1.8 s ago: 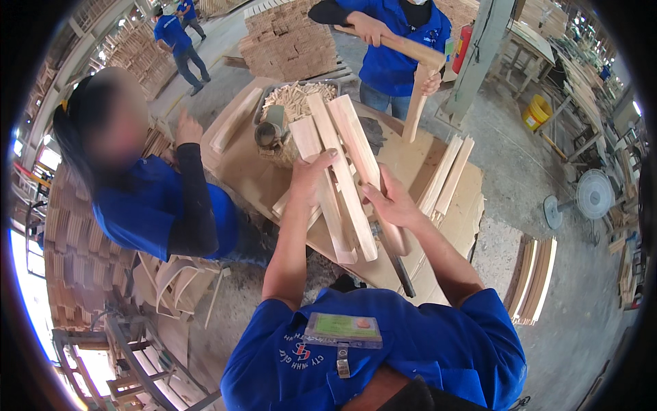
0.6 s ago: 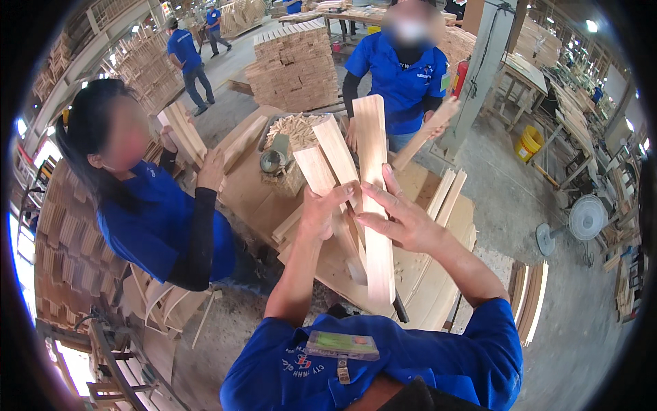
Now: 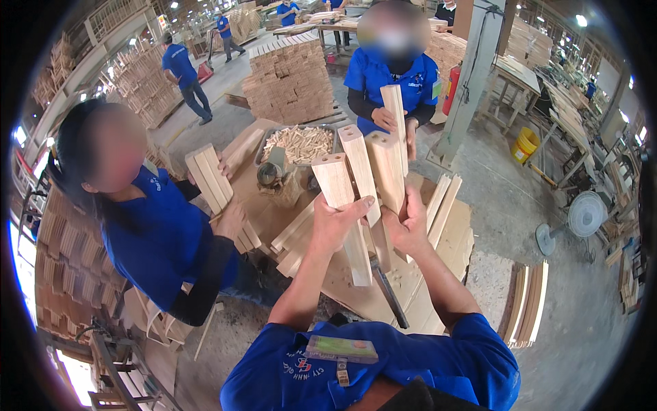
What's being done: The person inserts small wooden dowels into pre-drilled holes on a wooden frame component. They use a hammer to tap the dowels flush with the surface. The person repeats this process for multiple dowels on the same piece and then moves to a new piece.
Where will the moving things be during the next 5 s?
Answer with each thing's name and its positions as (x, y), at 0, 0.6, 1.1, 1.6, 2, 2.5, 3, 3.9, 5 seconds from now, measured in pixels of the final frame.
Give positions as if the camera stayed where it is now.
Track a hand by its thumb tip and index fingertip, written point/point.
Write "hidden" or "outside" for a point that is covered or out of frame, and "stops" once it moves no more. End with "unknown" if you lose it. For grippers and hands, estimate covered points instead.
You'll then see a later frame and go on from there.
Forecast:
bundle of three drilled wooden rails: (364, 200) (380, 205) (379, 206) (375, 204) (386, 196) (398, 188) (399, 194) (392, 212) (325, 256)
left hand: (369, 200)/(363, 182) (381, 195)/(370, 177) (354, 179)/(349, 169) (313, 162)/(342, 164) (363, 198)/(366, 177) (402, 286)/(410, 280) (387, 284)/(391, 277) (403, 221)/(399, 200) (339, 270)/(330, 248)
right hand: (384, 209)/(392, 173) (383, 223)/(401, 178) (383, 225)/(401, 184) (378, 225)/(386, 187) (391, 217)/(390, 187) (399, 201)/(395, 181) (397, 230)/(396, 185) (382, 240)/(393, 198) (329, 193)/(330, 188)

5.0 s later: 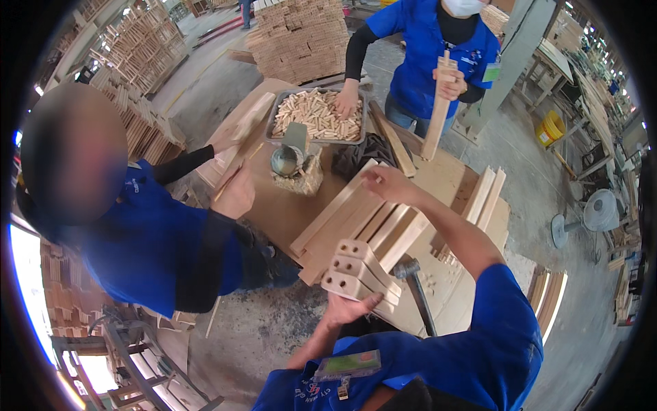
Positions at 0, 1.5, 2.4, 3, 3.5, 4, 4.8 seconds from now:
bundle of three drilled wooden rails: (363, 277) (381, 269) (419, 298) (432, 303) (425, 296) (426, 299) (436, 299)
small wooden dowel: hidden (404, 187) (435, 294) (433, 278) (431, 267) (431, 269) hidden
small wooden dowel: hidden hidden hidden hidden (477, 270) (456, 287) (447, 282)
left hand: (381, 298)/(368, 266) (402, 296)/(383, 252) (431, 320)/(421, 274) (436, 317)/(430, 275) (433, 316)/(423, 272) (431, 315)/(424, 274) (439, 314)/(432, 272)
right hand: (364, 186)/(364, 177) (408, 184)/(400, 185) (450, 299)/(453, 288) (451, 298)/(454, 291) (472, 277)/(471, 268) (459, 293)/(455, 280) (450, 295)/(462, 280)

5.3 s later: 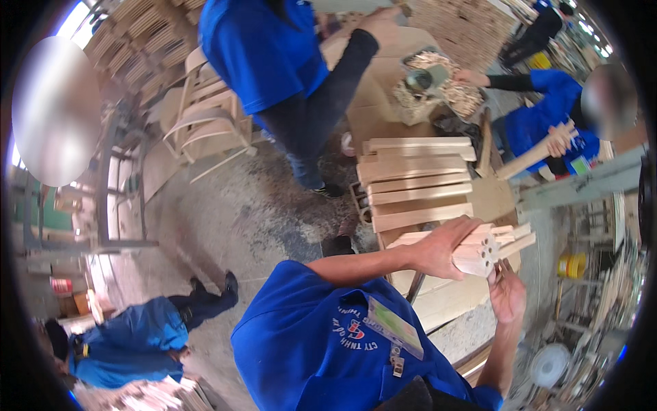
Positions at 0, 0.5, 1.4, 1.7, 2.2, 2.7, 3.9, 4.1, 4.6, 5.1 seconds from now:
small wooden dowel: hidden (485, 222) (488, 234) (493, 238) (502, 244) hidden hidden hidden (480, 234) hidden
small wooden dowel: (492, 235) (491, 232) hidden hidden (504, 251) (510, 240) (507, 236) (501, 238) (488, 243) (507, 246)
small wooden dowel: hidden (510, 255) (488, 251) (490, 254) (492, 257) hidden hidden hidden (470, 247) hidden
small wooden dowel: hidden hidden hidden (494, 258) (500, 254) (506, 251) (506, 247) (506, 248) (507, 251) (507, 255)
small wooden dowel: hidden hidden hidden hidden hidden hidden (531, 274) (516, 275) (484, 264) (498, 267)
left hand: (464, 274)/(483, 222) (456, 270)/(473, 219) (454, 276)/(477, 225) (458, 285)/(483, 236) (456, 283)/(478, 228) (463, 284)/(481, 227) (464, 284)/(479, 227) (460, 282)/(475, 228) (450, 281)/(466, 225) (462, 285)/(479, 231)
right hand: (509, 262)/(507, 255) (510, 261)/(508, 247) (498, 260)/(498, 251) (496, 262)/(500, 256) (538, 269)/(548, 255) (513, 289)/(515, 278) (536, 283)/(537, 272) (522, 282)/(525, 270) (492, 273)/(494, 261) (504, 272)/(507, 264)

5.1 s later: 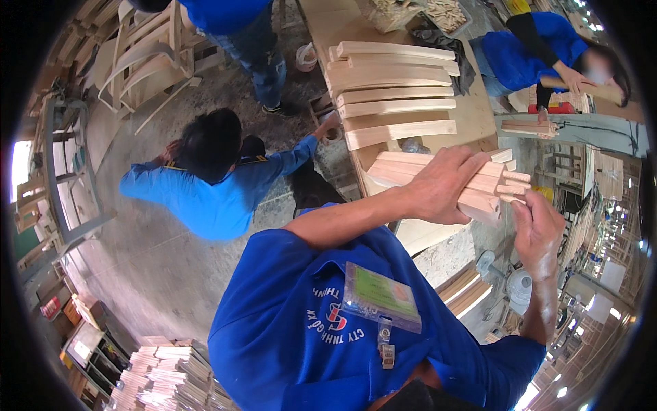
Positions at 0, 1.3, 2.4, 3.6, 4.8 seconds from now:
bundle of three drilled wooden rails: (443, 181) (449, 103) (450, 90) (458, 175) (443, 179)
small wooden dowel: (516, 176) hidden (469, 54) (493, 167) hidden
small wooden dowel: (516, 185) hidden (477, 61) (484, 181) hidden
small wooden dowel: (511, 198) hidden (479, 71) (510, 215) hidden
left hand: (465, 213)/(487, 154) (452, 138)/(451, 66) (460, 113)/(450, 60) (455, 200)/(479, 147) (469, 217)/(488, 161)
right hand: (517, 205)/(521, 196) (462, 40)/(461, 41) (432, 9)/(436, 13) (512, 231)/(519, 217) (516, 226)/(517, 223)

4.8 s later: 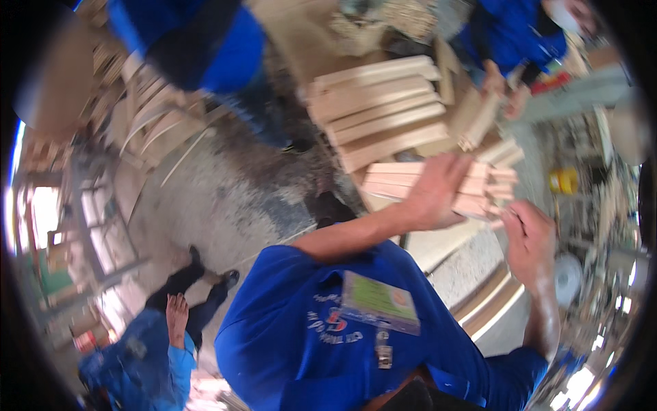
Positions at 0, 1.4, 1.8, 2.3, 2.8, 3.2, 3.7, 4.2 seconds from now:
bundle of three drilled wooden rails: (431, 185) (449, 181) (452, 182) (448, 178) (428, 152) (454, 175) (478, 222) (474, 221)
black mallet: (406, 228) (406, 228) (406, 228) (406, 228) (412, 175) (503, 238) (563, 258) (574, 249)
small wooden dowel: hidden (470, 147) (472, 148) (459, 123) (442, 94) (478, 141) (508, 201) (504, 203)
small wooden dowel: hidden (480, 156) (482, 157) (469, 133) (452, 107) (486, 152) (508, 214) (505, 217)
small wooden dowel: hidden (462, 164) (464, 165) (448, 138) (425, 107) (464, 148) (494, 203) (492, 200)
small wooden dowel: hidden (473, 174) (474, 175) (458, 150) (437, 121) (471, 163) (495, 219) (493, 217)
small wooden dowel: hidden (465, 188) (464, 189) (443, 158) (413, 122) (452, 161) (479, 212) (477, 208)
small wooden dowel: (497, 223) (498, 205) (496, 206) (460, 167) (425, 135) (459, 176) (480, 228) (478, 224)
left hand: (467, 216)/(471, 155) (453, 201)/(457, 144) (454, 202)/(461, 149) (457, 200)/(459, 143) (440, 174)/(446, 143) (454, 202)/(471, 158) (469, 246)/(499, 212) (466, 248)/(499, 208)
right hand: (508, 215)/(510, 211) (504, 216)/(509, 202) (498, 220)/(507, 211) (506, 207)/(512, 204) (408, 190)/(417, 182) (498, 248)/(492, 240) (551, 291)/(569, 265) (557, 284)/(578, 259)

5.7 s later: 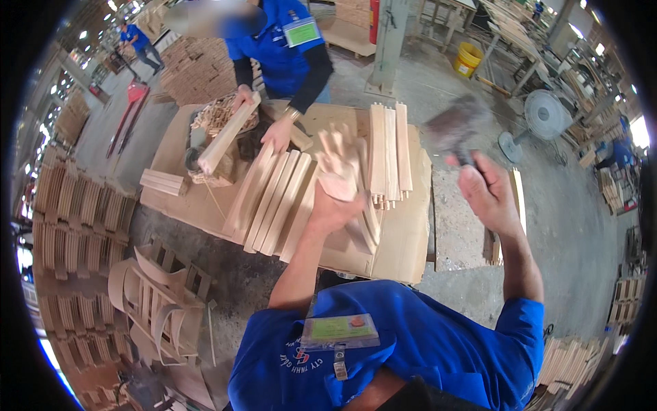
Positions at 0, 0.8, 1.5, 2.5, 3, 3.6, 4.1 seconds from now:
bundle of three drilled wooden rails: (346, 190) (390, 194) (343, 193) (268, 218) (247, 208) (247, 206) (265, 193)
black mallet: (461, 144) (414, 182) (370, 173) (317, 194) stops
left hand: (365, 197)/(352, 162) (329, 198)/(340, 192) (320, 236)/(324, 221) (306, 232)/(261, 194) (274, 218)/(247, 187) (273, 215)/(250, 184) (297, 208)/(260, 176)
right hand: (455, 176)/(454, 171) (384, 225)/(404, 187) (336, 215)/(375, 154) (333, 202)/(337, 192) (241, 124)/(245, 116) (244, 111)/(243, 108) (270, 122)/(269, 122)

